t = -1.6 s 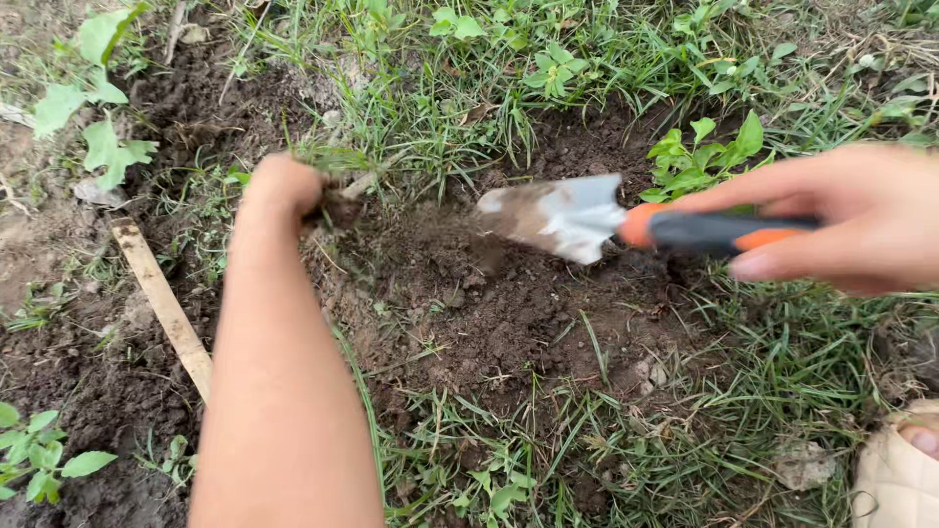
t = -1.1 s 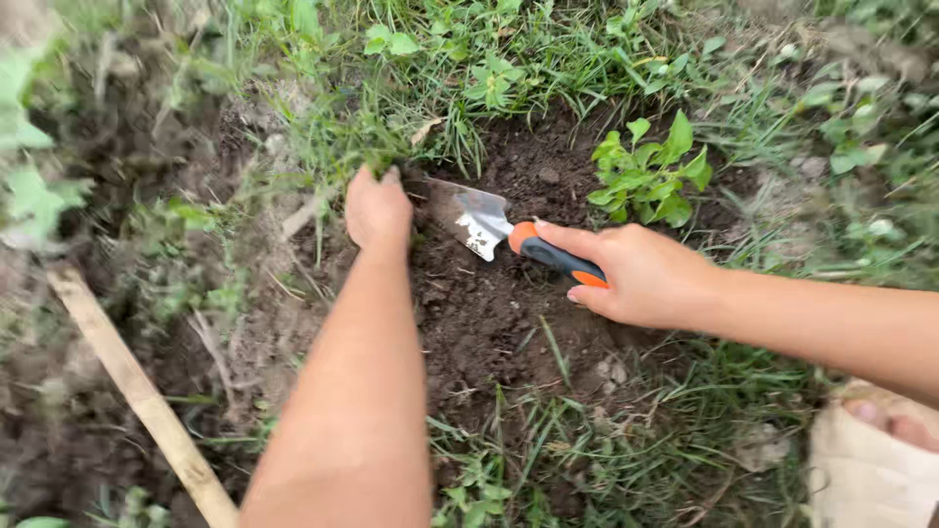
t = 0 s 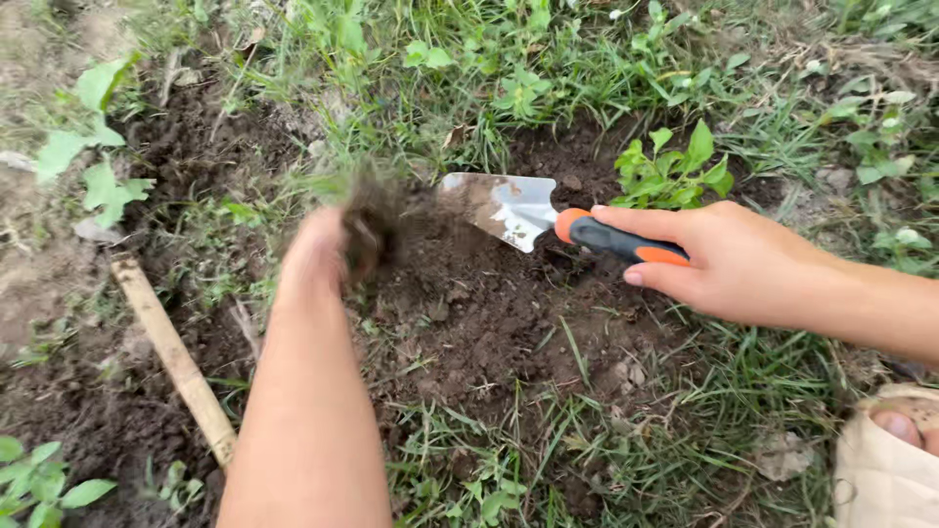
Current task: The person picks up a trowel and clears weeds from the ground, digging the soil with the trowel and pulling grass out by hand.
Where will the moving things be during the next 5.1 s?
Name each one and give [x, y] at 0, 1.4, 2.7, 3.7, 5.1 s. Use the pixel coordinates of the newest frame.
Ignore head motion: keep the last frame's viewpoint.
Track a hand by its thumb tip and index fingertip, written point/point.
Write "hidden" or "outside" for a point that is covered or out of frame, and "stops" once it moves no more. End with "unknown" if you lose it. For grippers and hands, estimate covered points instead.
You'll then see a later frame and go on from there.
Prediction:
trowel with orange and black handle: [566, 224] [537, 245] [592, 207] [514, 171] [556, 231]
bunch of grass with soil-covered roots: [365, 220] [393, 233] [399, 221] [375, 187] [403, 210]
left hand: [390, 194]/[392, 203] [386, 203]/[392, 209] [368, 191]/[359, 215] [374, 194]/[362, 197] [405, 214]/[405, 217]
right hand: [629, 277]/[593, 209] [609, 294]/[553, 237] [672, 256]/[623, 188] [597, 203]/[547, 153] [619, 287]/[594, 228]

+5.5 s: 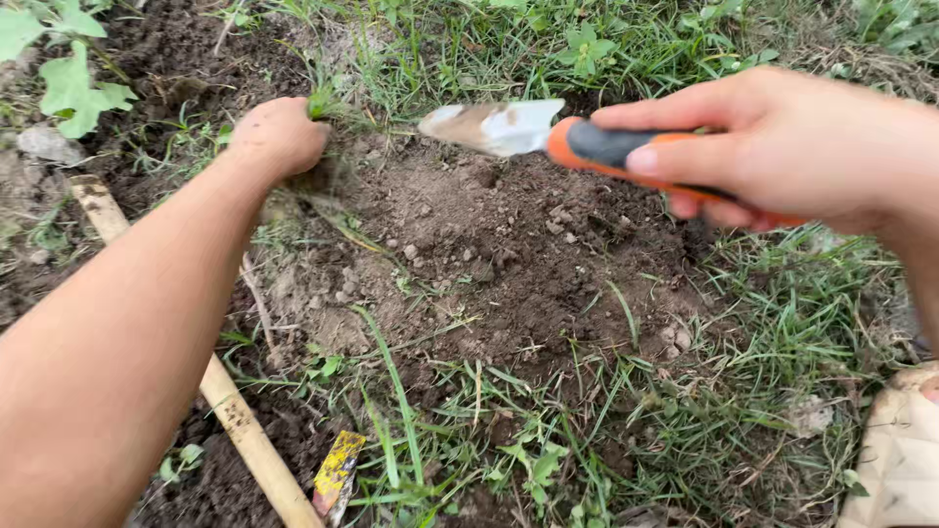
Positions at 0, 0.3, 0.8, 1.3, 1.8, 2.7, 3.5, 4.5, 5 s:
trowel with orange and black handle: [560, 141] [443, 235] [460, 213] [553, 191] [448, 200] [477, 204] [479, 191] [598, 153] [527, 178]
bunch of grass with soil-covered roots: [321, 132] [367, 120] [376, 113] [339, 127] [374, 76] [368, 120] [388, 98] [403, 102] [444, 121]
left hand: [321, 127]/[314, 136] [372, 129]/[343, 131] [368, 125]/[357, 124] [348, 120]/[344, 132] [376, 69]/[368, 74] [383, 117]/[381, 127] [394, 85]/[372, 99] [393, 100]/[400, 72] [462, 105]/[463, 103]
right hand: [634, 166]/[603, 130] [471, 288]/[457, 225] [478, 262]/[468, 188] [596, 247]/[569, 183] [471, 268]/[455, 199] [517, 269]/[489, 211] [496, 255]/[488, 186] [639, 213]/[618, 159] [547, 253]/[541, 183]

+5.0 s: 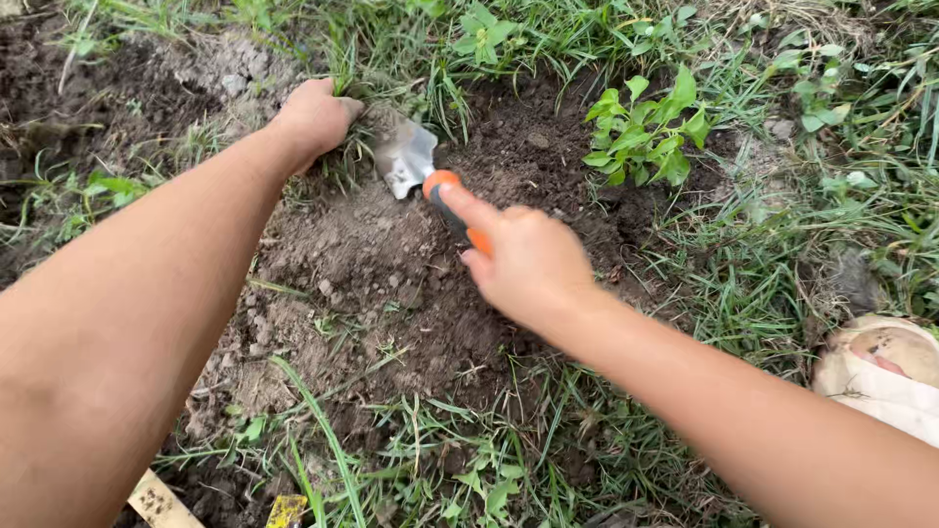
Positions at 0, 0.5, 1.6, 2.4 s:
trowel with orange and black handle: [436, 183] [544, 109] [515, 197] [482, 158]
bunch of grass with soil-covered roots: [346, 125] [436, 71] [416, 104] [380, 120]
left hand: [362, 106]/[364, 102] [442, 67]/[431, 30] [396, 110]/[386, 102] [377, 109]/[367, 105]
right hand: [471, 260]/[452, 186] [578, 159]/[567, 96] [547, 262]/[531, 188] [518, 225]/[485, 146]

